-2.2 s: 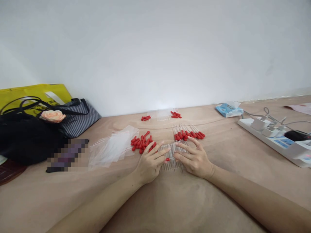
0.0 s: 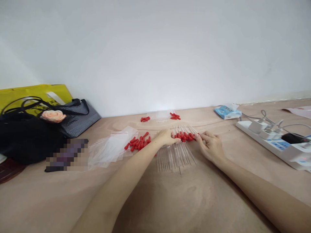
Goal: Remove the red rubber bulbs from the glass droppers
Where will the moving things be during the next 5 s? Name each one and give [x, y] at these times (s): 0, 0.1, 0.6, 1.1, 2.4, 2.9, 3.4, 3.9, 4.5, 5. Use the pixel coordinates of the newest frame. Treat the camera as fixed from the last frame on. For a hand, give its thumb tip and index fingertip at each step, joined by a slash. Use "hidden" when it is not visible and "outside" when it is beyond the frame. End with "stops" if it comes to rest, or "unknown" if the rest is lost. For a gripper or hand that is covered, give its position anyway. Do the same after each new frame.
red rubber bulb: [176, 137] [176, 137] [158, 149] [163, 158] [155, 154] [132, 136] [141, 135] hidden hidden hidden
clear glass dropper tube: [173, 130] [173, 130] [169, 140] [172, 158] [175, 154] [184, 153] [182, 155] hidden hidden hidden
red rubber bulb: hidden hidden hidden [171, 139] [171, 139] [171, 139] [171, 139] [170, 140] [160, 133] [161, 155]
clear glass dropper tube: hidden hidden hidden [170, 131] [170, 131] [170, 131] [170, 131] [169, 132] [164, 122] [171, 155]
left hand: [182, 141]/[174, 141] [180, 140]/[173, 140] [157, 150]/[155, 151] [159, 159]/[160, 159] [155, 156]/[159, 154] [136, 136]/[133, 133] [146, 134]/[144, 135] [172, 138]/[166, 139] [160, 136]/[160, 139] [161, 156]/[161, 155]
right hand: [197, 136]/[197, 143] [196, 136]/[196, 143] [187, 146]/[187, 135] [173, 159]/[170, 154] [181, 157]/[173, 154] [186, 148]/[181, 144] [180, 152]/[178, 149] [176, 159]/[177, 152] [180, 151]/[178, 149] [178, 156]/[173, 147]

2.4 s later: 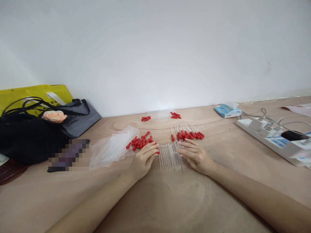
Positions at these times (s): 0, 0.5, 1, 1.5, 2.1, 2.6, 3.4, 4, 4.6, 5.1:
red rubber bulb: [157, 153] [134, 136] [142, 135] hidden hidden hidden hidden hidden hidden hidden
clear glass dropper tube: [177, 153] [186, 151] [183, 154] hidden hidden hidden hidden hidden hidden hidden
red rubber bulb: [173, 138] [173, 138] [173, 138] [172, 139] [162, 132] [164, 153] [167, 157] [167, 158] [164, 159] [129, 136]
clear glass dropper tube: [171, 130] [171, 130] [171, 130] [170, 131] [166, 121] [174, 153] [173, 156] [173, 158] [172, 158] [190, 150]
left hand: [157, 154]/[161, 153] [138, 136]/[135, 132] [147, 133]/[145, 134] [173, 137]/[167, 138] [161, 135]/[161, 138] [163, 154]/[163, 154] [168, 158]/[171, 154] [166, 159]/[169, 159] [160, 156]/[164, 156] [133, 138]/[132, 136]
right hand: [183, 155]/[175, 152] [187, 146]/[182, 143] [182, 151]/[179, 148] [178, 157]/[178, 150] [182, 150]/[180, 147] [180, 155]/[175, 145] [177, 157]/[169, 154] [181, 159]/[172, 158] [183, 158]/[174, 156] [193, 145]/[188, 142]

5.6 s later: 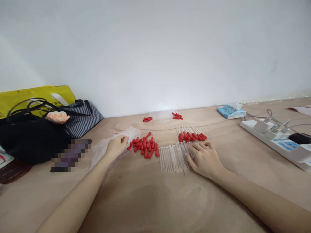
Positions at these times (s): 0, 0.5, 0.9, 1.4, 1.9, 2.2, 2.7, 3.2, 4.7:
red rubber bulb: hidden hidden [194, 134] [194, 133] [174, 143] [167, 150] [170, 159] [170, 161] [133, 144]
clear glass dropper tube: hidden hidden [190, 129] [191, 129] [168, 135] [177, 146] [177, 159] [177, 161] [187, 152]
left hand: [128, 136]/[129, 140] [157, 153]/[154, 158] [158, 154]/[155, 159] [159, 155]/[157, 158] [176, 143]/[178, 150] [173, 151]/[171, 150] [173, 162]/[174, 156] [170, 163]/[172, 162] [137, 143]/[130, 147]
right hand: [187, 153]/[187, 148] [194, 141]/[193, 141] [190, 134]/[192, 136] [190, 133]/[194, 139] [177, 147]/[180, 153] [184, 149]/[183, 145] [179, 160]/[174, 158] [182, 160]/[176, 160] [189, 149]/[186, 149]

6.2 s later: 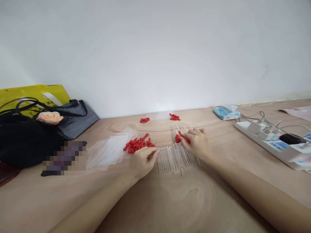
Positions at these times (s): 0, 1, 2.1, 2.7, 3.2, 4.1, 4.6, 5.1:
red rubber bulb: [186, 139] [166, 159] [165, 163] [141, 134] hidden hidden hidden hidden
clear glass dropper tube: [181, 133] [173, 159] [172, 163] [188, 147] [188, 155] hidden hidden hidden
red rubber bulb: hidden hidden hidden hidden [191, 138] [189, 137] [175, 139] [155, 151]
clear glass dropper tube: hidden hidden hidden hidden [186, 130] [185, 131] [169, 133] [167, 142]
left hand: [158, 151]/[159, 154] [166, 160]/[169, 158] [163, 162]/[166, 163] [145, 135]/[144, 134] [151, 137]/[149, 139] [151, 155]/[151, 157] [166, 147]/[168, 152] [159, 151]/[158, 152]
right hand: [182, 137]/[183, 140] [175, 158]/[170, 156] [180, 161]/[174, 163] [189, 145]/[185, 142] [188, 150]/[186, 150] [184, 137]/[190, 142] [176, 141]/[176, 146] [180, 151]/[178, 140]

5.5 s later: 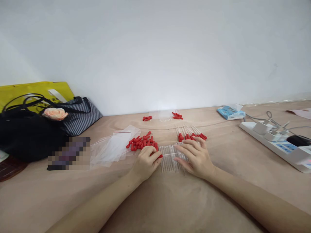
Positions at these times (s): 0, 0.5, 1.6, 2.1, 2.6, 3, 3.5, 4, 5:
red rubber bulb: [160, 157] [165, 162] [149, 149] [151, 151] hidden hidden hidden hidden hidden
clear glass dropper tube: [170, 155] [173, 162] [167, 156] [166, 156] hidden hidden hidden hidden hidden
red rubber bulb: hidden hidden hidden hidden hidden hidden [187, 138] [184, 134] [174, 161]
clear glass dropper tube: hidden hidden hidden hidden hidden hidden [183, 130] [178, 130] [166, 161]
left hand: [162, 156]/[161, 157] [168, 164]/[165, 164] [151, 150]/[152, 145] [155, 154]/[154, 148] [159, 157]/[160, 153] [158, 157]/[160, 154] [159, 157]/[161, 156] [158, 156]/[161, 155] [165, 160]/[165, 161]
right hand: [177, 158]/[174, 147] [176, 162]/[174, 162] [167, 154]/[167, 157] [159, 162]/[163, 152] [186, 143]/[184, 142] [202, 146]/[200, 147] [193, 135]/[194, 138] [183, 134]/[185, 137] [178, 160]/[175, 159]

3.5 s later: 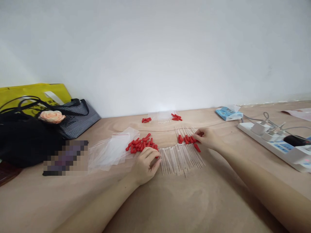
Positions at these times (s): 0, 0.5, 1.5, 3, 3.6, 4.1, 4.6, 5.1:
red rubber bulb: [187, 139] [184, 136] [174, 163] [198, 147] [198, 147] hidden hidden hidden
clear glass dropper tube: [183, 131] [177, 131] [167, 163] [161, 155] [162, 158] hidden hidden hidden
glass dropper with red bulb: hidden hidden [185, 137] [185, 137] [185, 137] [180, 136] [183, 131] [171, 152]
left hand: [159, 159]/[161, 158] [158, 159]/[161, 157] [166, 163]/[165, 164] [161, 153]/[162, 148] [162, 150]/[163, 149] [156, 153]/[157, 153] [158, 154]/[160, 155] [168, 156]/[170, 149]
right hand: [193, 136]/[194, 139] [183, 135]/[185, 138] [179, 162]/[175, 161] [198, 143]/[199, 145] [195, 138]/[194, 141] [179, 138]/[180, 138] [182, 133]/[181, 130] [172, 152]/[176, 150]

